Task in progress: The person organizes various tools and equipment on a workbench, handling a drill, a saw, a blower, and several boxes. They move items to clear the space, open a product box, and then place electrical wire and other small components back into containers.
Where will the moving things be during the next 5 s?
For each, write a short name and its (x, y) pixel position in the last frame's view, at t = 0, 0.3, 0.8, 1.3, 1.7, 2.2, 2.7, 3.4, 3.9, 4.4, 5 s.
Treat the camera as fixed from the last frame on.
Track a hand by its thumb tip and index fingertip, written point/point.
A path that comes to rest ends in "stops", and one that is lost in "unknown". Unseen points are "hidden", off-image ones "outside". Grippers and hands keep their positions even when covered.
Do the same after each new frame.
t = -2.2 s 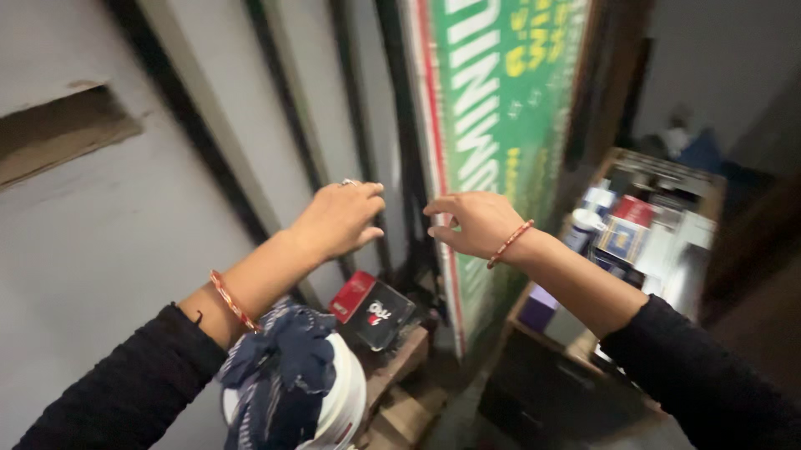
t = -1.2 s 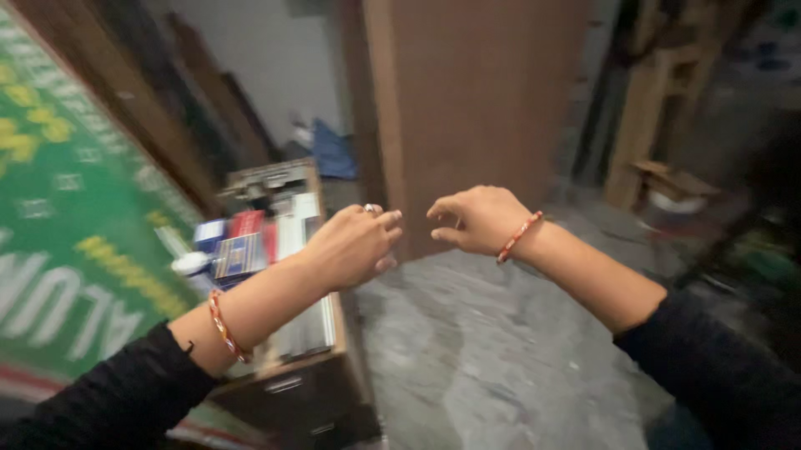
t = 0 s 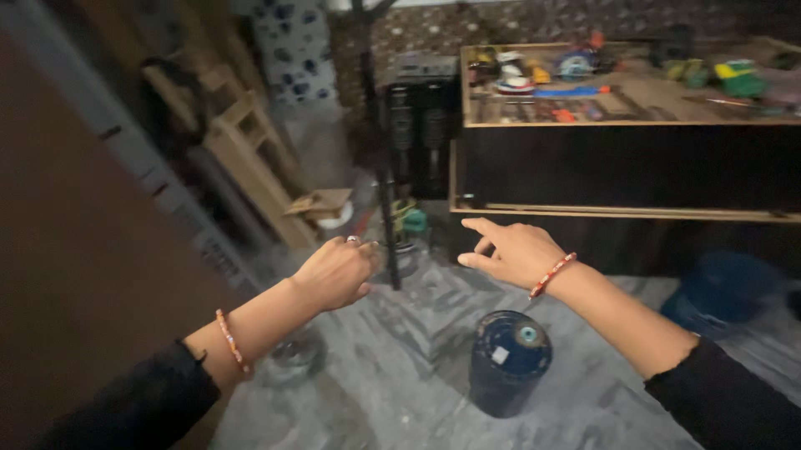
red utility knife: hidden hidden hidden hidden hidden hidden hidden outside outside (795, 39) (783, 59)
left hand: (363, 292)/(368, 265) (462, 247)/(465, 222) (597, 224)/(602, 199) (647, 194)/(656, 168) (682, 148)/(690, 128) (763, 117)/(766, 102) (753, 112)/(747, 103) (699, 113)/(704, 100) (674, 158)/(669, 143) (679, 161)/(672, 143) (699, 157)/(688, 130)
right hand: (466, 262)/(467, 224) (563, 241)/(565, 214) (718, 224)/(723, 199) (750, 198)/(760, 178) (785, 154)/(789, 147) outside outside (770, 110)/(770, 107) (761, 139)/(766, 131) (742, 151)/(744, 157) (723, 130)/(718, 130)

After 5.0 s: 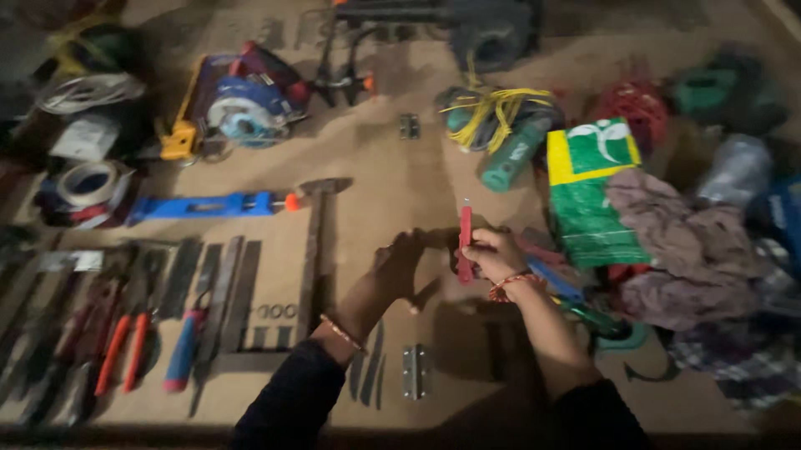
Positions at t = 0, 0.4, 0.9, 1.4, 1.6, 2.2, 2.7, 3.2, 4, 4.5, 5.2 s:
red utility knife: (466, 244) (357, 257) (245, 256) (253, 230) (222, 228) (245, 230) (264, 236) stops
blue utility knife: (551, 278) (551, 278) (551, 278) (551, 278) (551, 278) (551, 278) (551, 278) (551, 278) (505, 256) (479, 243) (344, 280)
left hand: (423, 306)/(421, 234) (379, 282)/(373, 248) (313, 283)/(304, 247) (307, 290)/(305, 256) (304, 284)/(303, 260) (304, 284)/(307, 264) (313, 283)/(314, 261) (340, 262)/(333, 242) (440, 312)/(446, 263) (420, 313)/(423, 274) (290, 285)/(284, 254)
right hand: (465, 251)/(461, 246) (400, 255)/(401, 256) (335, 251)/(339, 238) (342, 245)/(348, 229) (326, 242)/(334, 227) (324, 237)/(336, 230) (318, 238)/(333, 230) (408, 243)/(413, 236) (511, 290)/(529, 274) (480, 250)/(486, 239) (352, 273)/(357, 259)

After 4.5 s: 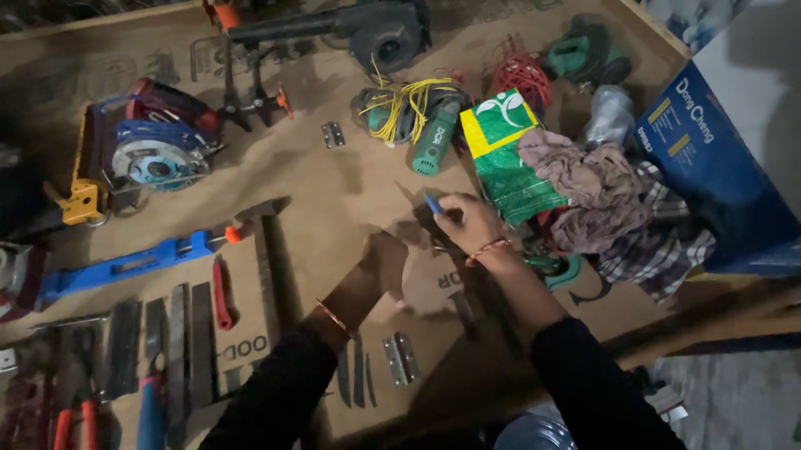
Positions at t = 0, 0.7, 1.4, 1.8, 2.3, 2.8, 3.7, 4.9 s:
blue utility knife: (437, 209) (317, 281) (309, 297) (313, 299) (312, 250) (311, 210) (277, 225) (277, 225)
pinkish-red utility knife: (481, 197) (481, 197) (481, 197) (481, 197) (481, 197) (481, 197) (481, 197) (466, 216)
left hand: (399, 296)/(391, 258) (257, 307)/(241, 276) (285, 308)/(282, 284) (281, 304)/(270, 286) (303, 276)/(291, 237) (323, 260)/(313, 240) (269, 272)/(260, 244) (381, 290)/(376, 236)
right hand: (439, 216)/(442, 204) (320, 274)/(321, 260) (318, 274)/(314, 253) (318, 272)/(316, 253) (317, 243)/(316, 233) (315, 202)/(321, 205) (328, 212)/(336, 200) (471, 222)/(478, 220)

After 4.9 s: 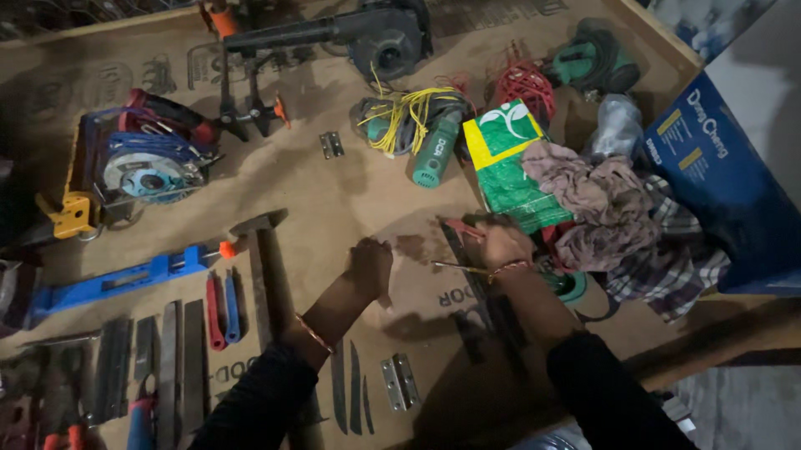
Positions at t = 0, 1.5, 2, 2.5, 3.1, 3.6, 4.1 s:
pinkish-red utility knife: (471, 231) (256, 240) (273, 220) (290, 239) stops
green and yellow screwdriver: (482, 271) (482, 271) (482, 271) (482, 271) (482, 271) (541, 203) (443, 163)
left hand: (387, 306)/(380, 251) (292, 273)/(284, 261) (291, 273)/(285, 259) (287, 263)/(284, 244) (405, 260)/(404, 226) (431, 274)/(424, 239) (358, 177)/(354, 170)
right hand: (475, 235)/(482, 232) (301, 238)/(306, 227) (319, 238)/(314, 235) (327, 230)/(323, 221) (478, 218)/(472, 202) (536, 221)/(535, 220) (431, 181)/(413, 181)

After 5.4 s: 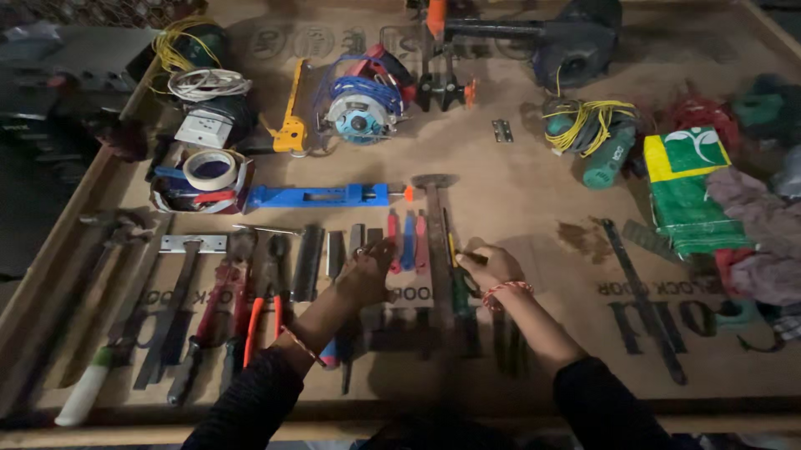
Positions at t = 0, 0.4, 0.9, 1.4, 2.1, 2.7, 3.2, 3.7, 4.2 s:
green and yellow screwdriver: (456, 269) (470, 270) (439, 281) stops
long dark hacksaw blade: (642, 300) (642, 300) (642, 300) (642, 300) (723, 306) (735, 304) (657, 296) (631, 280) (543, 269)
left hand: (394, 299)/(394, 250) (393, 298)/(393, 253) (402, 302)/(402, 257) (451, 304)/(460, 263) (482, 308)/(476, 269) (496, 307)/(499, 269) (492, 307)/(496, 267) (523, 311)/(528, 262) (455, 281)/(449, 247)
right hand: (461, 259)/(471, 259) (466, 266)/(477, 260) (439, 271)/(449, 264) (523, 285)/(532, 273) (573, 297)/(584, 284) (570, 278)/(572, 267) (549, 277)/(547, 261) (538, 265)/(529, 255) (496, 261)/(494, 249)

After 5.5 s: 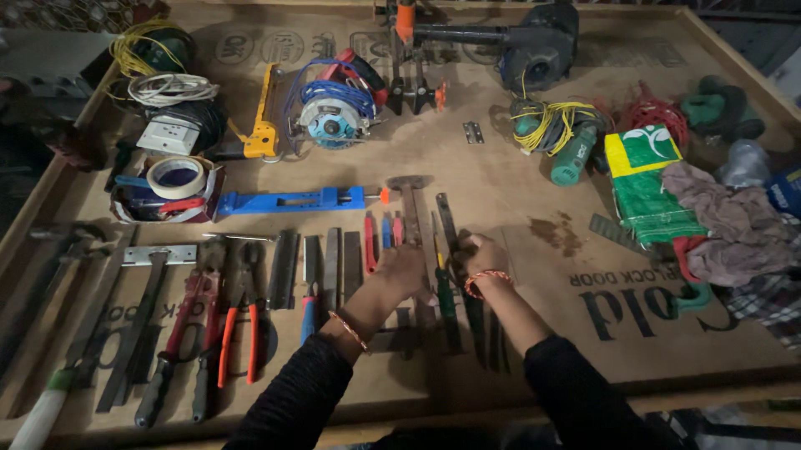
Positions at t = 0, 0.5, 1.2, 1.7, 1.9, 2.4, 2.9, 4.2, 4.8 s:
long dark hacksaw blade: (461, 273) (454, 271) (426, 256) stops
green power tool with yellow cord: (557, 131) (557, 131) (557, 131) (557, 131) (557, 131) (507, 134) (490, 154) (532, 160) (548, 155)
left hand: (429, 304)/(418, 268) (424, 309)/(407, 268) (409, 297)/(398, 281) (456, 293)/(450, 249) (447, 295)/(442, 241) (457, 286)/(451, 229) (478, 231)/(457, 192) (464, 185)/(455, 183) (473, 155)/(459, 160)
right hand: (458, 254)/(464, 244) (447, 249)/(446, 247) (483, 267)/(482, 262) (503, 269)/(508, 260) (502, 250)/(514, 243) (481, 177)/(490, 193) (482, 202)/(487, 215) (521, 205)/(536, 179) (542, 220)/(540, 210)

